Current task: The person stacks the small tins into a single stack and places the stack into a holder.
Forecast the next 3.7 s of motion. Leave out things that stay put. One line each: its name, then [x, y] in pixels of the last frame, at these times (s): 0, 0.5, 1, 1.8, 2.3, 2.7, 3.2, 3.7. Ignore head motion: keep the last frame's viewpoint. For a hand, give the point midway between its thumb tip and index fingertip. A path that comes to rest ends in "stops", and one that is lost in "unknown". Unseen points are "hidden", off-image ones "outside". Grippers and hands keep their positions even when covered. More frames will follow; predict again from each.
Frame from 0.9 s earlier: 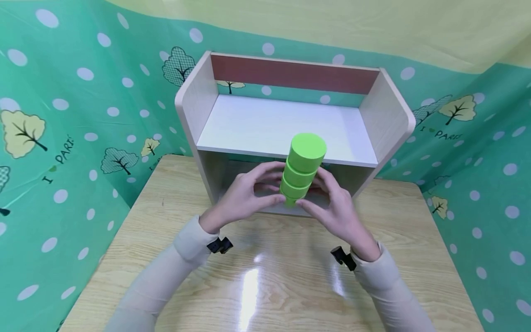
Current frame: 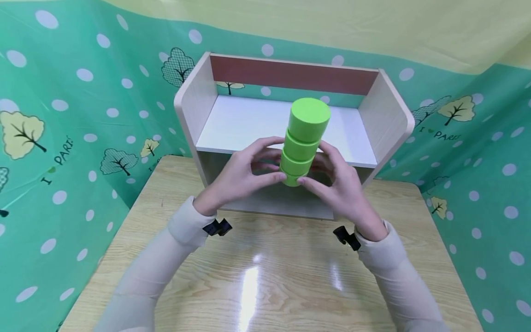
stack of green round tins: [302, 141] [302, 124] [299, 110] [298, 107] stops
left hand: [282, 159] [282, 143] [280, 128] [282, 122] stops
right hand: [303, 161] [302, 145] [299, 130] [298, 123] stops

